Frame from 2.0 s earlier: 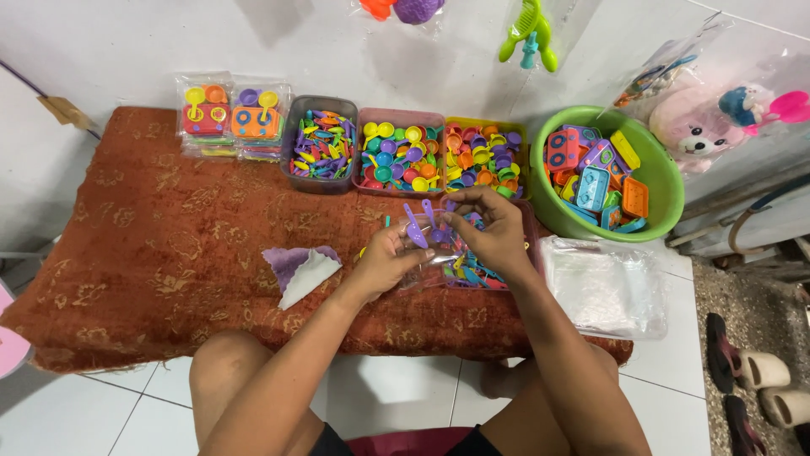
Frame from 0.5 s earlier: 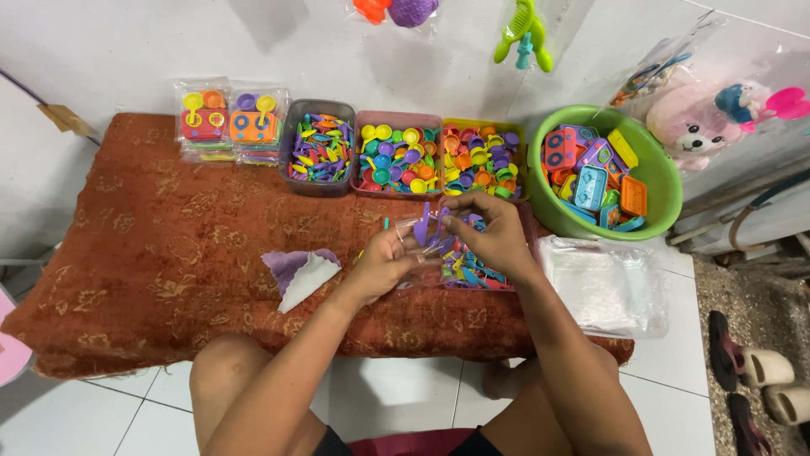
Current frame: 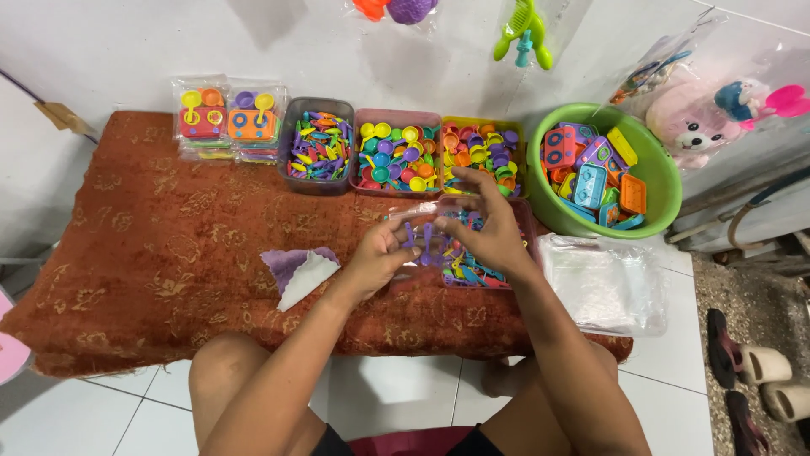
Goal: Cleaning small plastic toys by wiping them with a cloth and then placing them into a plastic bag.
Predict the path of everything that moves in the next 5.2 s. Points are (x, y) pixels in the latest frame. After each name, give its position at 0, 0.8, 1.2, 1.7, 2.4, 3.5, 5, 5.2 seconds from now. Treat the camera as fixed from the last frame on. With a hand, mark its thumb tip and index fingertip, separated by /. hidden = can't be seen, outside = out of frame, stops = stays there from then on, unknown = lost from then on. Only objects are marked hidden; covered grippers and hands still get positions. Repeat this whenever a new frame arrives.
clear plastic bag with red toy stove: (421, 238) (439, 219) (452, 214) (464, 239) (417, 209) stops
purple toy utensils: (424, 241) (449, 201) (459, 196) (464, 236) (428, 228) (426, 207) (416, 207) (413, 206)
left hand: (422, 255)/(427, 209) (426, 273)/(434, 239) (425, 283)/(442, 265) (437, 298)/(449, 280) (435, 254)/(439, 241) (400, 224)/(399, 219) (391, 212)/(399, 214) (390, 211)/(395, 216)
right hand: (433, 223)/(450, 170) (445, 218)/(447, 203) (469, 200)/(472, 190) (487, 187)/(475, 186) (442, 242)/(440, 215) (438, 217)/(446, 210) (435, 232)/(433, 210) (436, 220)/(433, 210)

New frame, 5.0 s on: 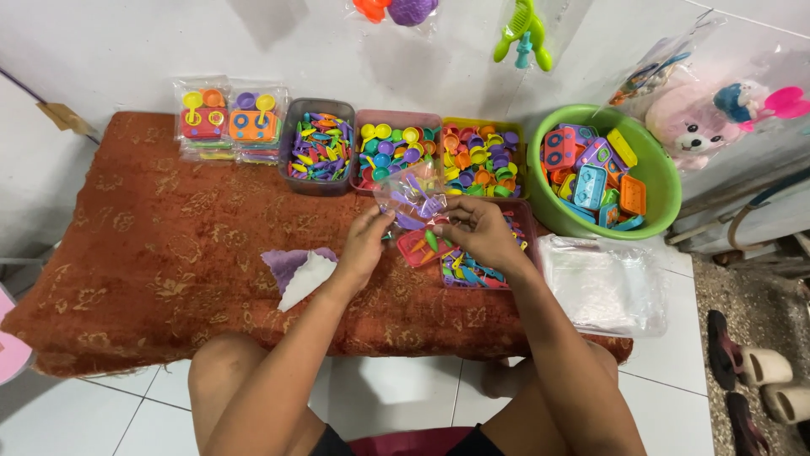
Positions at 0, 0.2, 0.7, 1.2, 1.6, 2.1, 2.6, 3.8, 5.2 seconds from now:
clear plastic bag with red toy stove: (416, 212) (414, 212) (417, 214) (422, 216) (420, 217) (414, 214) (417, 217) (424, 216) (441, 221)
purple toy utensils: (416, 206) (414, 206) (416, 207) (424, 210) (424, 206) (411, 211) (413, 217) (421, 219) (433, 220)
left hand: (392, 212)/(399, 214) (391, 210)/(396, 216) (394, 216)/(399, 221) (403, 219)/(407, 211) (413, 227)/(422, 229) (392, 211)/(398, 221) (396, 219)/(403, 229) (419, 244)/(412, 213) (425, 248)/(427, 233)
right hand: (435, 232)/(434, 209) (436, 219)/(434, 210) (442, 207)/(439, 201) (424, 238)/(433, 236) (423, 226)/(438, 229) (439, 221)/(439, 208) (436, 210)/(433, 211) (446, 199)/(445, 198) (436, 221)/(444, 205)

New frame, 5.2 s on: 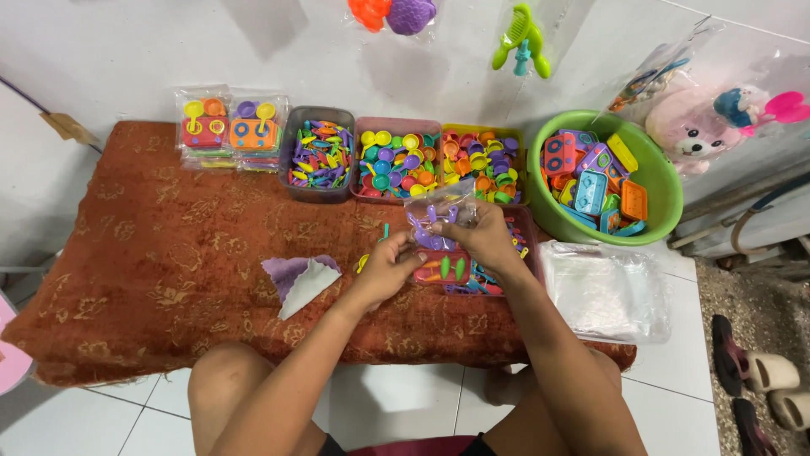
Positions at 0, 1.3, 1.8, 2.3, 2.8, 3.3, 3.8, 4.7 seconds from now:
clear plastic bag with red toy stove: (440, 231) (441, 226) (430, 219) (432, 224) (439, 219) (441, 233) (414, 232) (345, 187)
purple toy utensils: (433, 229) (439, 231) (432, 224) (433, 229) (441, 227) (439, 249) hidden hidden
left hand: (425, 257)/(427, 241) (418, 249)/(424, 235) (410, 244)/(411, 219) (410, 248)/(412, 222) (411, 241)/(418, 221) (434, 258)/(429, 226) (411, 222)/(411, 205) (348, 197)/(349, 169)
right hand: (436, 231)/(443, 215) (469, 195)/(481, 179) (542, 413)/(565, 404) unknown

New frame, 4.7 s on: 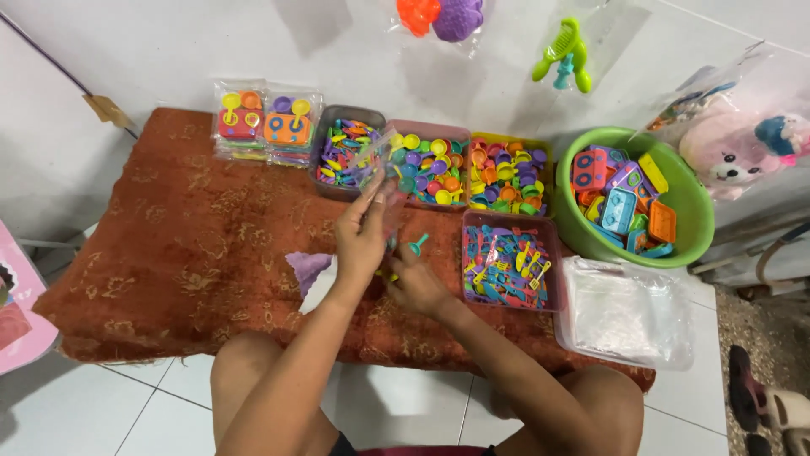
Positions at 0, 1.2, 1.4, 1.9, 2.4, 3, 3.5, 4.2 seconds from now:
clear plastic bag with red toy stove: (380, 190) (442, 241) (444, 237) (444, 251) (441, 271) stops
yellow toy pan: (394, 276) (464, 242) (480, 222) (483, 224) (479, 232) (476, 240) stops
left hand: (383, 200)/(386, 172) (435, 232)/(430, 214) (438, 242)/(431, 221) (446, 251)/(442, 230) (451, 260)/(446, 236) (450, 257)/(445, 234) (451, 261)/(451, 238) (438, 243)/(447, 232)
right hand: (390, 285)/(390, 269) (466, 245)/(459, 237) (473, 232)/(472, 214) (473, 230)/(476, 216) (470, 238)/(470, 223) (472, 237)/(470, 223) (470, 240)/(465, 227) (464, 249)/(474, 208)

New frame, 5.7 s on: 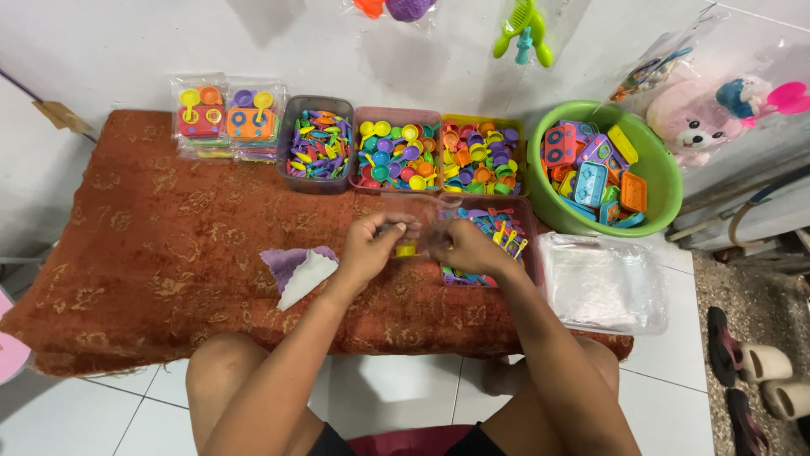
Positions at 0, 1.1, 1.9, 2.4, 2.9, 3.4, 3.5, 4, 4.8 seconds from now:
clear plastic bag with red toy stove: (413, 234) (380, 195) (432, 233) (432, 241) (426, 238) stops
yellow toy pan: (405, 251) (360, 218) (408, 261) (421, 278) (415, 269) stops
teal toy pan: hidden hidden (468, 179) (464, 182) (460, 179) (449, 182) (448, 185) (460, 180) (472, 168)
left hand: (412, 227)/(419, 218) (382, 217)/(378, 200) (434, 263)/(434, 253) (438, 268)/(436, 255) (430, 243)/(435, 237) stops
right hand: (426, 260)/(429, 250) (386, 253)/(380, 234) (495, 170)/(474, 169) (468, 193)/(472, 180) (472, 186)/(464, 172) (451, 205)/(454, 175) (447, 208)/(452, 177) (456, 201)/(462, 173) (457, 199)/(475, 161)

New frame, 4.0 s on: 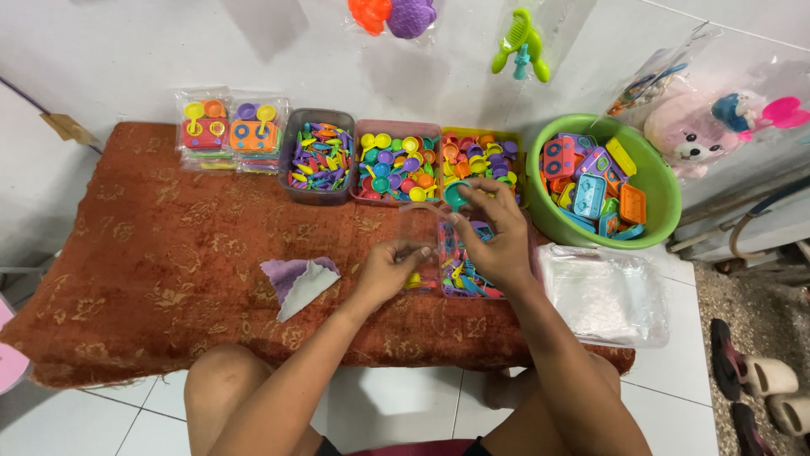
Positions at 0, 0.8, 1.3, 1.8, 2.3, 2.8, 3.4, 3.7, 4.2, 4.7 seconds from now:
teal toy pan: (457, 194) (468, 183) (457, 199) (453, 191) (457, 191) (448, 205) (446, 209) (453, 198) (435, 225) (425, 277)
right hand: (453, 214)/(459, 187) (454, 213)/(471, 176) (452, 213)/(460, 188) (452, 215)/(458, 183) (450, 216)/(461, 182) (446, 218)/(452, 203) (446, 218)/(457, 209) (445, 216)/(457, 193) (438, 224)/(446, 219) (423, 268)/(426, 229)

